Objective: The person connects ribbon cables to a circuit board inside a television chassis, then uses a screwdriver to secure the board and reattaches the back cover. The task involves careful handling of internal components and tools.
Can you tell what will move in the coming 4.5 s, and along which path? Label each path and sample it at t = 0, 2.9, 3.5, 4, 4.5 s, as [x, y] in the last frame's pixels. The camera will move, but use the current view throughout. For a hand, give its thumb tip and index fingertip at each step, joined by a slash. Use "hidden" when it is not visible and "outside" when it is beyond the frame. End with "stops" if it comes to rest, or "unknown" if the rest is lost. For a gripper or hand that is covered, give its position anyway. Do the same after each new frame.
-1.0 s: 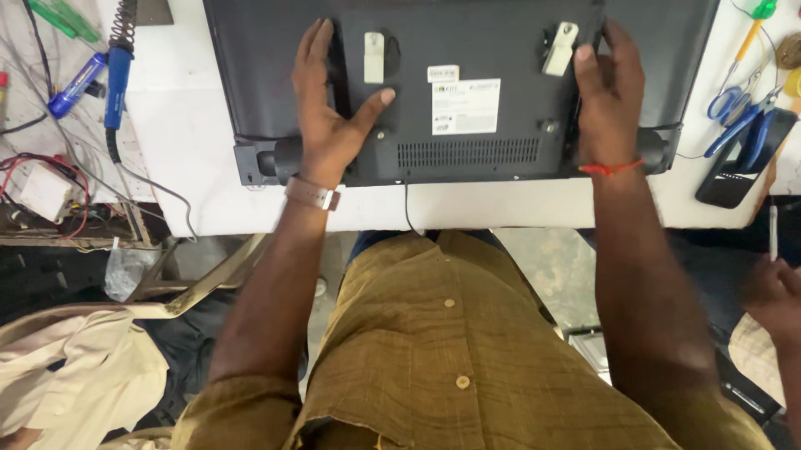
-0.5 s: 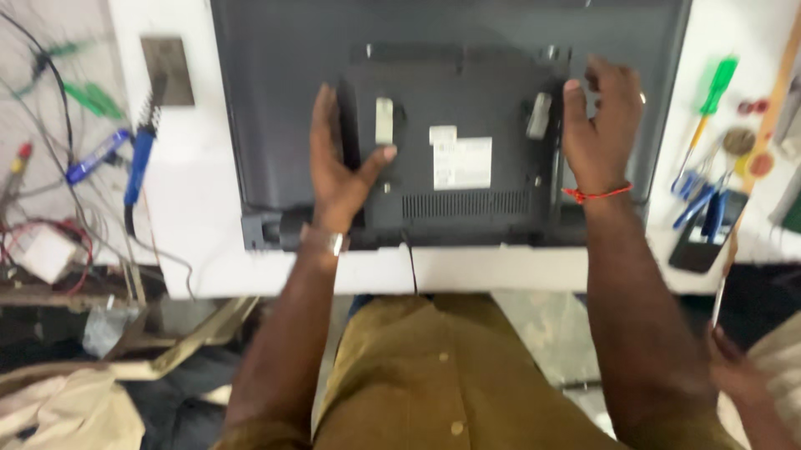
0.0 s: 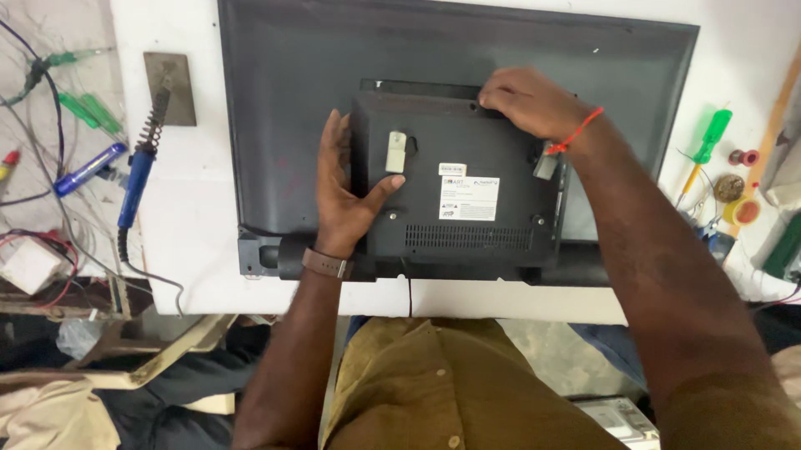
black TV back cover with white label: [458, 183] [479, 203] [486, 197] [486, 180] [479, 144]
left hand: [402, 180]/[335, 112] [426, 203]/[399, 157] [421, 215]/[407, 164] [425, 224]/[402, 176] [429, 200]/[384, 137]

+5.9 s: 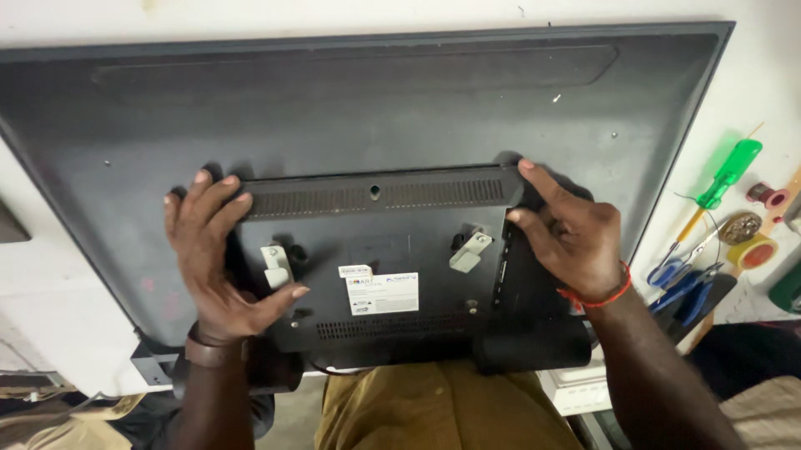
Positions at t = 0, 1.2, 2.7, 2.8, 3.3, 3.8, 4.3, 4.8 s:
black TV back cover with white label: [378, 262] [385, 260] [382, 258] [382, 262] [375, 259] [374, 266] [376, 264] [345, 263]
left hand: [303, 274]/[247, 198] [307, 279]/[211, 184] [317, 275]/[232, 184] [315, 277]/[233, 185] [305, 283]/[230, 188] [306, 285]/[227, 195] [310, 286]/[195, 176] [298, 297]/[178, 187]
right hand: [514, 211]/[530, 161] [532, 182]/[528, 160] [544, 191]/[543, 155] [538, 196]/[539, 160] [521, 206]/[523, 164] [514, 196]/[517, 172] [529, 192]/[517, 165] [354, 220]/[351, 185]

